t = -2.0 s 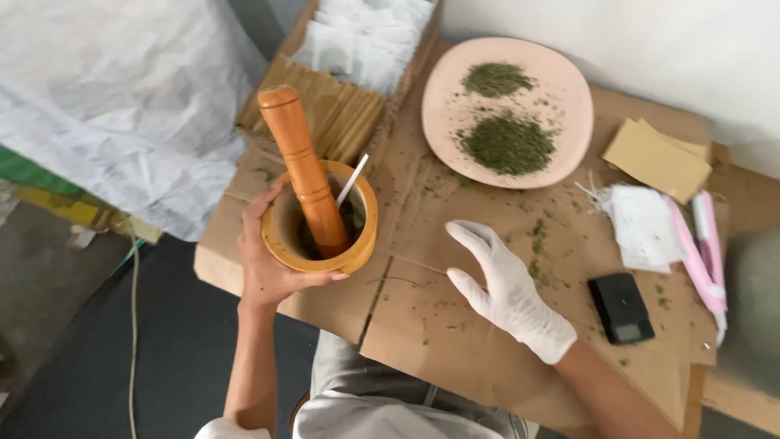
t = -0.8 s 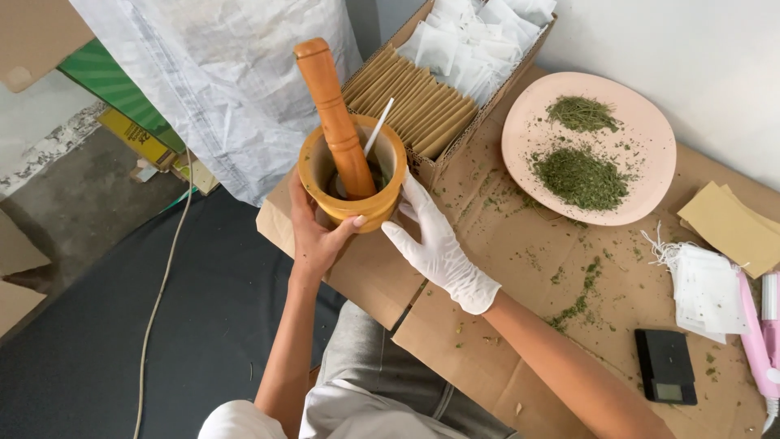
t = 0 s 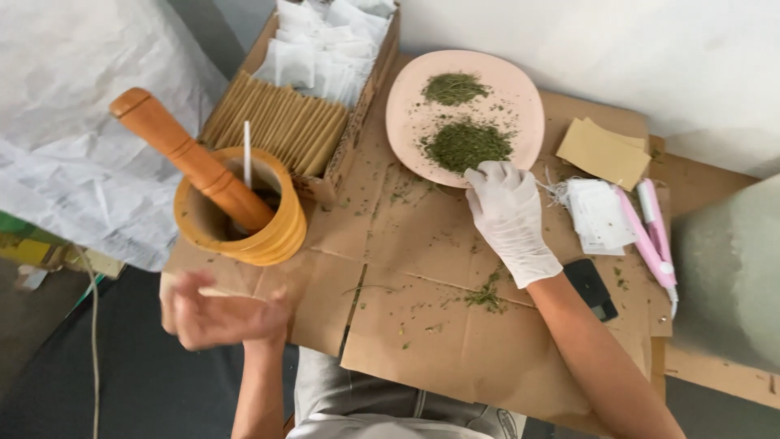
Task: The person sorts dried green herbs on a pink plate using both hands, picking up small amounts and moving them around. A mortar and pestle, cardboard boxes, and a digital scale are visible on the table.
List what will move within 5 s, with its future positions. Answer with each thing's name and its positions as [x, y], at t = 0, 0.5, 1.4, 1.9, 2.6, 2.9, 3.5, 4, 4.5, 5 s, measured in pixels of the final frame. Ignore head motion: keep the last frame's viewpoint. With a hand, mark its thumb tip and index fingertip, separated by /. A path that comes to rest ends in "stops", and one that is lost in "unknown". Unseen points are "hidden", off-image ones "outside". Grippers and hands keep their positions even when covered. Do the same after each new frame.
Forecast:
pink plate: [464, 119] [466, 141] [469, 177] stops
pile of dried green herbs: [467, 145] [468, 169] [473, 207] [474, 205] [475, 202] [478, 205] [473, 210] [469, 215] [467, 217] [468, 210]
left hand: [283, 281]/[176, 296] [446, 241]/[454, 209] [446, 219]/[463, 206] [451, 215]/[471, 200] [473, 211]/[475, 201] [473, 209]/[479, 206] [470, 140]/[472, 137] [440, 203]/[451, 189] [446, 213]/[449, 206] [451, 207]/[450, 202]
right hand: [466, 188]/[467, 175] [475, 204]/[474, 212] [508, 211]/[484, 201] [489, 212]/[483, 197] [482, 207]/[481, 199] [484, 206]/[483, 199] [503, 199]/[501, 187] [499, 200]/[502, 186] [485, 204]/[485, 194] [481, 201]/[477, 187]

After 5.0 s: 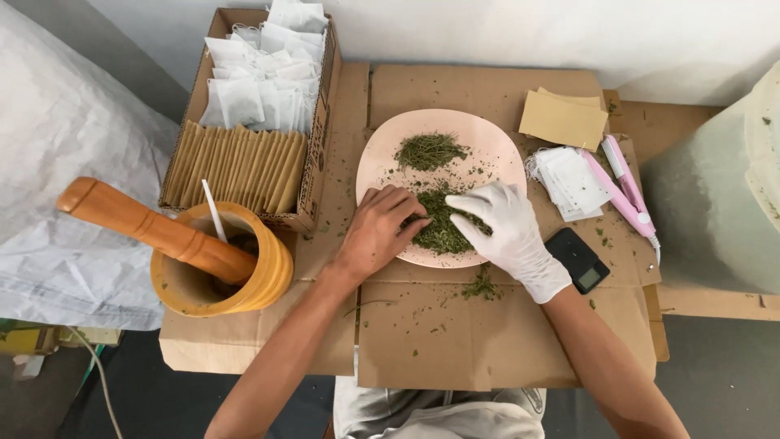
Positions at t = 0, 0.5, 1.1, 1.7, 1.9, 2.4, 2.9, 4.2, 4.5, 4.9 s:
left hand: [425, 221]/[423, 217] [438, 222]/[439, 219] [444, 215]/[449, 212] [430, 153]/[421, 150] [433, 201]/[427, 178] [426, 212]/[429, 203] [440, 212]/[438, 201] [428, 131]/[425, 132] [427, 132]/[420, 129] [432, 213]/[430, 194]
right hand: [453, 211]/[446, 200] [449, 215]/[446, 213] [460, 204]/[458, 199] [470, 194]/[470, 182] [454, 216]/[471, 188] [457, 204]/[452, 195] [450, 202]/[447, 196] [458, 207]/[455, 194] [459, 208]/[457, 195] [453, 214]/[448, 201]

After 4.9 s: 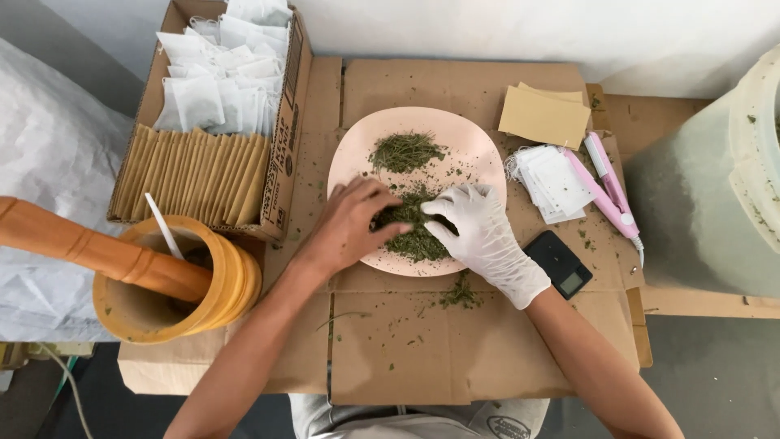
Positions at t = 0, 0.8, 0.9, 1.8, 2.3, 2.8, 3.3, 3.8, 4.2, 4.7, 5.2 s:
left hand: [404, 221]/[402, 201] [397, 220]/[399, 218] [399, 224]/[403, 220] [390, 161]/[389, 166] [398, 192]/[405, 176] [414, 208]/[420, 196] [418, 212]/[421, 209] stops
right hand: [426, 222]/[421, 208] [415, 225]/[416, 211] [418, 221]/[417, 215] [440, 203]/[444, 197] [464, 211]/[458, 199] [451, 197]/[452, 198] [429, 206]/[432, 205] [432, 203]/[436, 202] [438, 200]/[439, 200] [435, 206]/[433, 206] [432, 209]/[430, 205]

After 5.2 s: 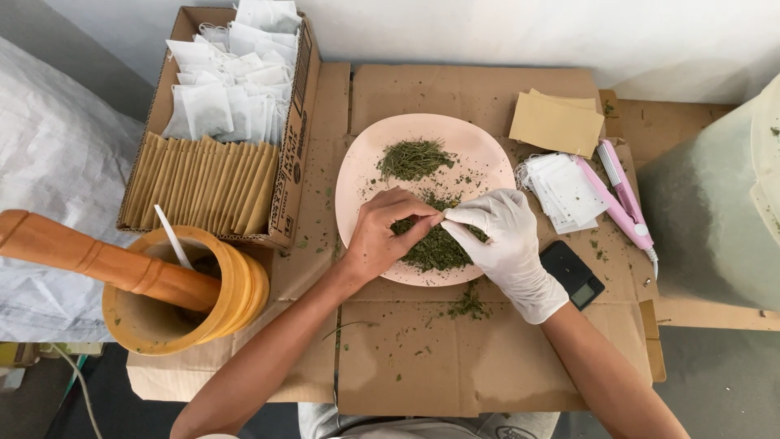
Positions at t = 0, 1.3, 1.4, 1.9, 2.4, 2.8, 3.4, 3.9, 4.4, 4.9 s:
left hand: [433, 218]/[438, 219] [409, 171]/[413, 170] [407, 153]/[410, 152] [399, 175]/[403, 167] [415, 230]/[420, 224] [420, 220]/[415, 218] [428, 235]/[430, 228] [429, 230]/[431, 230] [405, 186]/[409, 187] [396, 144]/[394, 137]
right hand: [445, 216]/[443, 212] [445, 215]/[448, 209] [445, 215]/[448, 207] [436, 231]/[451, 209] [451, 216]/[447, 208] [438, 236]/[459, 225] [451, 231]/[458, 227] [439, 229]/[445, 225] [446, 219]/[451, 217] [443, 224]/[450, 220]

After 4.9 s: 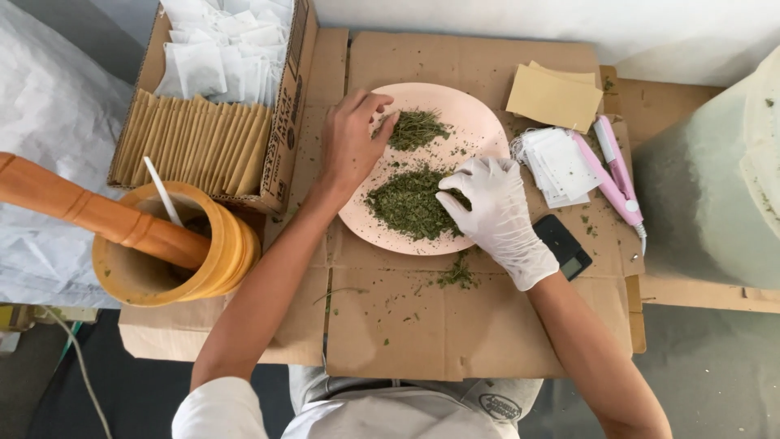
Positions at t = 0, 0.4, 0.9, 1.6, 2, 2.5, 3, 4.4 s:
left hand: [392, 110]/[389, 102] [407, 189]/[412, 174] [411, 197]/[412, 196] [407, 199]/[410, 194] [410, 191]/[414, 191] [416, 197]/[421, 181] [404, 158]/[407, 156] [405, 191]/[407, 191]
right hand: [435, 191]/[442, 186] [428, 209]/[432, 183] [421, 201]/[426, 175] [439, 200]/[442, 185] [425, 198]/[422, 175] [438, 182]/[435, 176] [440, 179]/[438, 165] [442, 188]/[437, 164]

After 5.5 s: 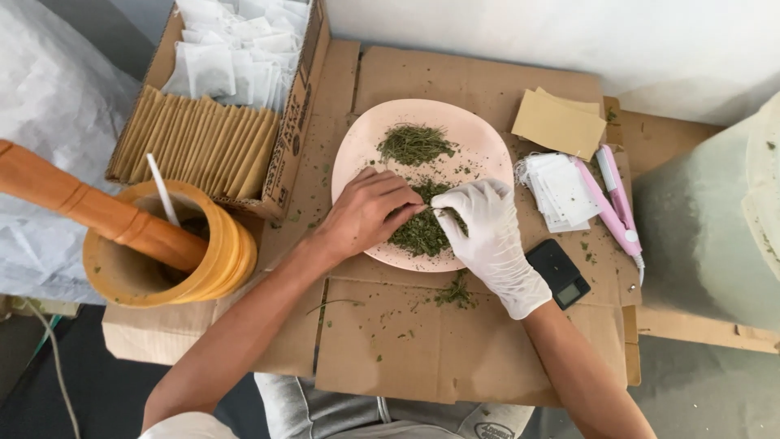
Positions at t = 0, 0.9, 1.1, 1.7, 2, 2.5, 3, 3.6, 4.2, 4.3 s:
left hand: [416, 207]/[419, 206] [407, 201]/[412, 180] [406, 220]/[410, 210] [412, 208]/[416, 197] [411, 209]/[418, 199] [427, 210]/[428, 202] [411, 199]/[416, 196] [429, 211]/[430, 204] stops

